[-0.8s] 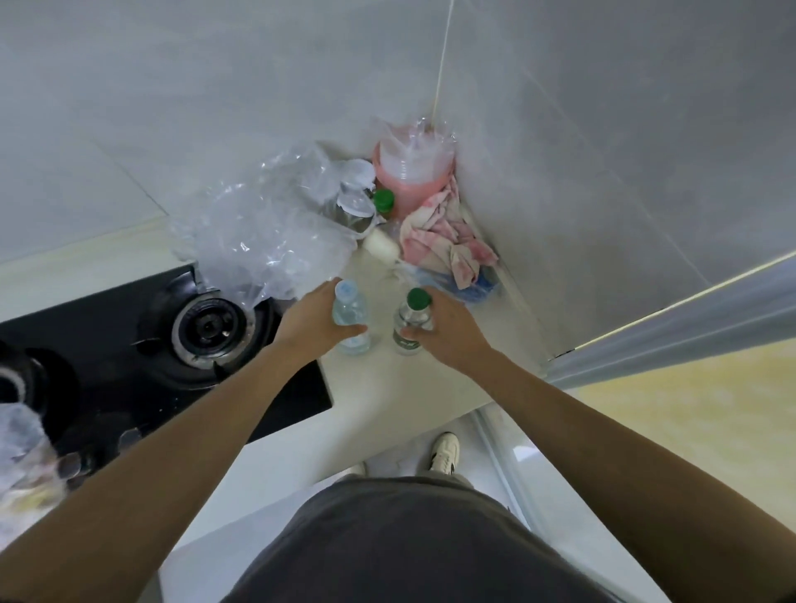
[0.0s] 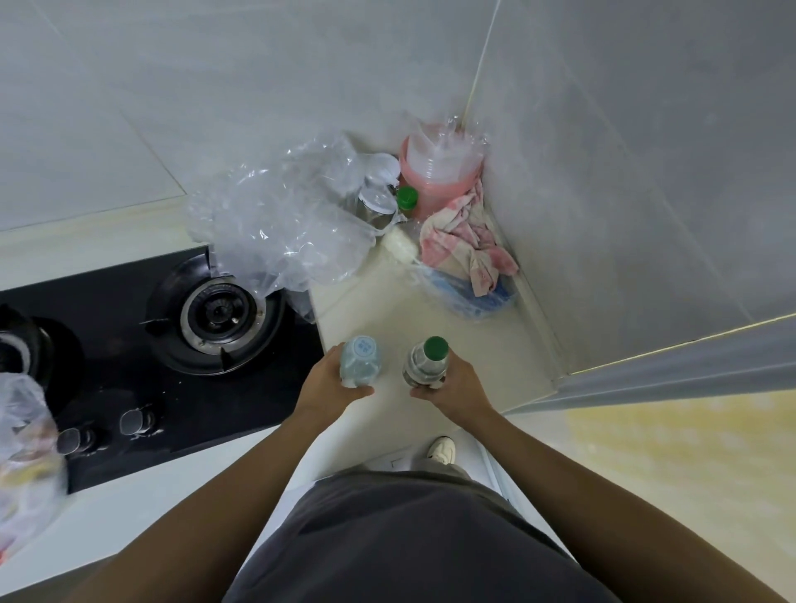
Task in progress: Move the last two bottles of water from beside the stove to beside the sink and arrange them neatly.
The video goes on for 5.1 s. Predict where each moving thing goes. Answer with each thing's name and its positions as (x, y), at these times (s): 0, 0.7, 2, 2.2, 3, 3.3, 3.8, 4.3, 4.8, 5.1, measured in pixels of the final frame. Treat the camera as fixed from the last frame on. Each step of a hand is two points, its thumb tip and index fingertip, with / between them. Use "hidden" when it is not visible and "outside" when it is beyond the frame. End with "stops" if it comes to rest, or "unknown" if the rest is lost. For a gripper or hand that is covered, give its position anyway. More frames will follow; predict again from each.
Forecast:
blue-capped water bottle with pale label: (359, 363) (279, 418) hidden hidden hidden hidden hidden hidden hidden hidden
green-capped water bottle with green label: (427, 363) (342, 346) hidden hidden hidden hidden hidden hidden hidden hidden
left hand: (374, 393)/(365, 352) (339, 443)/(300, 418) unknown
right hand: (408, 394)/(425, 358) (351, 397)/(340, 354) unknown

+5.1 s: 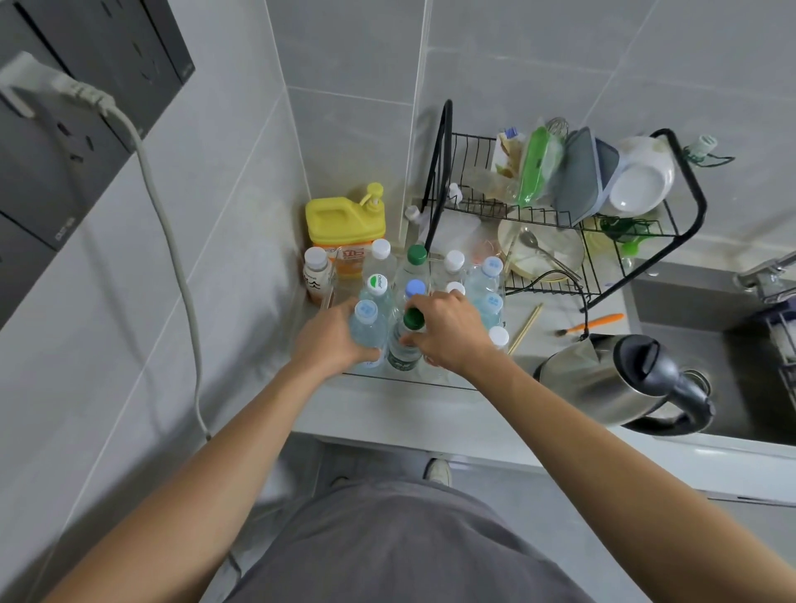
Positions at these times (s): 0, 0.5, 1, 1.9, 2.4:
left hand: (383, 354)/(375, 312) (377, 340)/(372, 314) stops
right hand: (402, 334)/(418, 316) (404, 333)/(415, 315) (419, 332)/(415, 317) (421, 331)/(417, 317) (413, 335)/(418, 321)

